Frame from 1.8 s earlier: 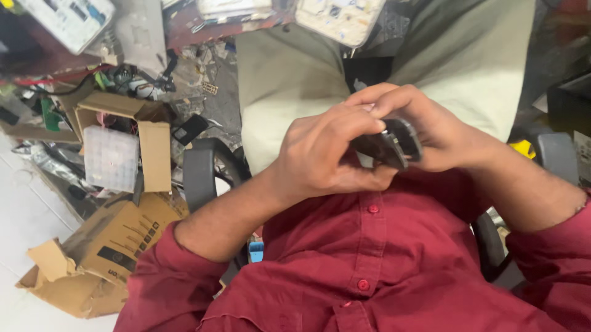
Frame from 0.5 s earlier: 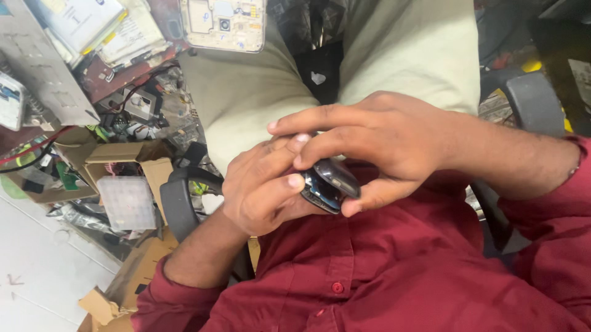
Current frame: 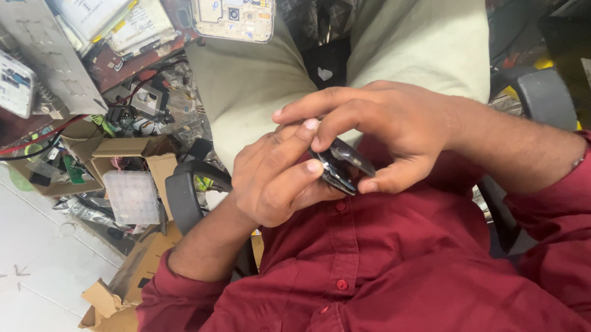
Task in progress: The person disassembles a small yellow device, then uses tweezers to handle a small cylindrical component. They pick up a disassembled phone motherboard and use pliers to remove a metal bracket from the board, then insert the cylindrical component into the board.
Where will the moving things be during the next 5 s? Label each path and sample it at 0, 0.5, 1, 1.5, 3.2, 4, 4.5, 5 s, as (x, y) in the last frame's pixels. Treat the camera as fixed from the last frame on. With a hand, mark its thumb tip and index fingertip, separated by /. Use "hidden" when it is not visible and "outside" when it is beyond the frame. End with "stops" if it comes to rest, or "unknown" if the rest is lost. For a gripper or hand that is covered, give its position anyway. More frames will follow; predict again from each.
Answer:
black mobile phone: (340, 166) (342, 128) (300, 97) outside hidden hidden hidden hidden
yellow and white phone: hidden hidden hidden hidden hidden (365, 1) (322, 83) (321, 96)
left hand: (350, 183)/(308, 161) (354, 157)/(327, 113) (284, 104)/(269, 88) (287, 135)/(276, 115) (346, 166)/(328, 155) (302, 103)/(287, 51) (287, 97)/(302, 63) (303, 113)/(290, 44)
right hand: (364, 187)/(323, 145) (367, 170)/(308, 93) (307, 116)/(290, 86) outside unknown

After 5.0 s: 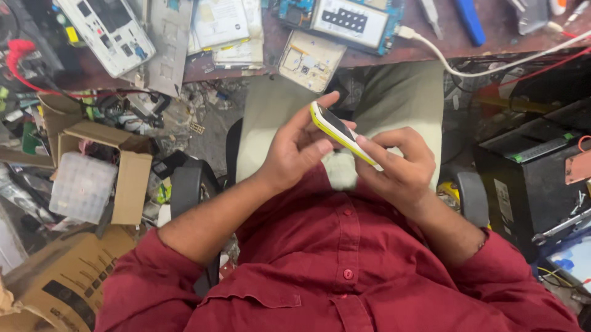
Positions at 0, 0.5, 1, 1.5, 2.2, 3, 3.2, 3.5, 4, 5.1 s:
yellow and white phone: (343, 135) (345, 158) (357, 168) (351, 148) (357, 148) (366, 172) (364, 173) (358, 172) (361, 172) (354, 193)
left hand: (329, 142)/(332, 97) (349, 171)/(351, 120) (364, 185)/(355, 152) (352, 166)/(342, 113) (357, 165)/(350, 114) (371, 185)/(382, 152) (372, 187)/(380, 156) (366, 179)/(370, 158) (352, 170)/(369, 171) (350, 169)/(371, 173)
right hand: (359, 153)/(359, 138) (368, 169)/(371, 130) (373, 162)/(366, 150) (381, 139)/(367, 120) (382, 145)/(380, 133) (367, 175)/(406, 162) (358, 183)/(399, 162) (345, 179)/(381, 162) (344, 198)/(375, 165) (352, 206)/(378, 174)

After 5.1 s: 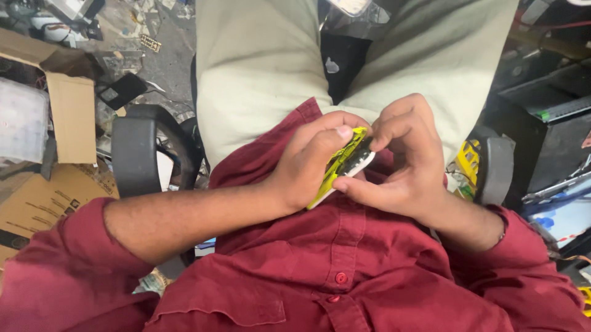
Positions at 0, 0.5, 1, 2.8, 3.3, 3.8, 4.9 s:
yellow and white phone: (344, 164) (356, 131) (354, 149) (343, 192) (342, 196) (346, 199) (349, 198)
metal tweezers: hidden hidden hidden hidden (532, 82) (450, 194) (434, 186)
left hand: (340, 131)/(368, 137) (356, 133)/(368, 128) (360, 128)/(376, 130) (346, 209)/(369, 166) (341, 213)/(363, 170) (342, 209)/(374, 176) (352, 213)/(375, 176)
right hand: (339, 180)/(379, 143) (345, 163)/(373, 129) (347, 164)/(381, 127) unknown

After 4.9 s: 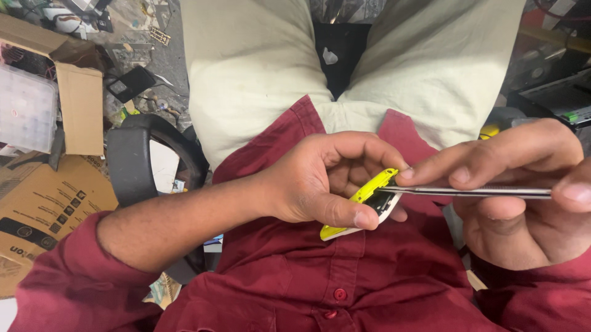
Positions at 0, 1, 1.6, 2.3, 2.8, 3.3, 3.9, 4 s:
yellow and white phone: (365, 201) (369, 200) (368, 171) (333, 146) hidden hidden hidden hidden
metal tweezers: (471, 192) (487, 186) (586, 79) outside outside outside outside outside
small round speaker component: hidden (394, 191) (462, 101) (479, 61) outside (548, 10) (538, 136) (527, 160)
left hand: (368, 219)/(396, 177) (374, 226)/(400, 180) (373, 186)/(411, 149) (360, 129)/(360, 132) unknown
right hand: (503, 212)/(564, 182) (532, 198)/(551, 160) outside outside outside outside outside outside

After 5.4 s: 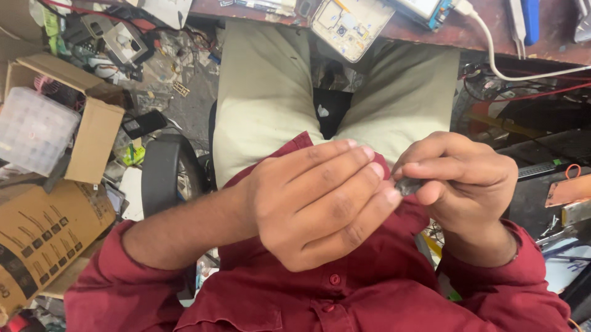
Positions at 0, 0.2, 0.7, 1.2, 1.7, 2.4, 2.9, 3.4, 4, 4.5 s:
metal tweezers: (518, 26) (518, 26) (518, 26) (518, 26) (518, 26) (507, 15) (522, 158) (459, 157) (453, 147) (450, 137)
small round speaker component: (407, 185) (403, 175) (397, 182) (407, 170) (364, 135) (359, 165) (364, 157) (372, 166) (369, 163) (366, 163)
left hand: (373, 194)/(392, 182) (371, 191)/(401, 169) (359, 191)/(373, 177) (383, 176)/(371, 159) (362, 152)/(361, 127) (341, 172)/(357, 161) (346, 162)/(364, 153) (354, 177)/(366, 162) (356, 175)/(365, 160) (356, 174)/(366, 157)
right hand: (423, 200)/(411, 169) (410, 193)/(403, 166) (417, 192)/(403, 171) (426, 184)/(415, 160) (459, 68)/(463, 59) (510, 61)/(520, 57) (520, 167)/(533, 146) (446, 174)/(469, 153) (427, 158)/(450, 144) (413, 152)/(433, 141)

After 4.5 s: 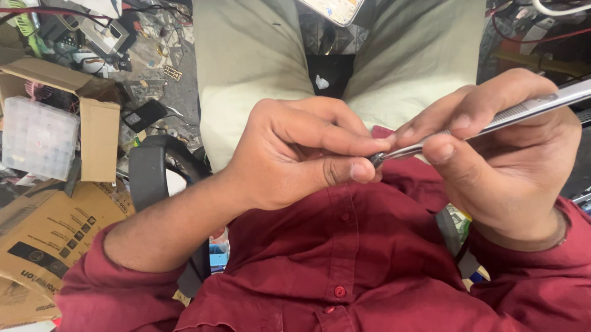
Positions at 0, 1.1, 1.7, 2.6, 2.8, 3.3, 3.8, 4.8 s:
metal tweezers: (494, 123) (475, 81) (483, 75) (478, 91) (478, 94) (475, 78) (491, 84) (467, 97)
small round speaker component: (377, 160) (370, 145) (348, 113) (369, 135) (368, 135) (366, 135) (363, 127) (360, 123)
black speaker mesh cover: hidden hidden (349, 113) (371, 136) (371, 138) (378, 146) (365, 131) (363, 145)
left hand: (365, 174)/(375, 152) (361, 147)/(372, 139) (339, 117)/(352, 107) (354, 142)/(367, 127) (352, 133)/(364, 122) (351, 134)/(363, 124) (344, 130)/(358, 118) (348, 130)/(361, 113)
right hand: (438, 139)/(465, 122) (421, 118)/(449, 104) (445, 117)/(459, 104) (426, 123)/(453, 100) (416, 127)/(450, 105) (434, 116)/(457, 94) (482, 100)/(502, 70) (410, 130)/(438, 110)

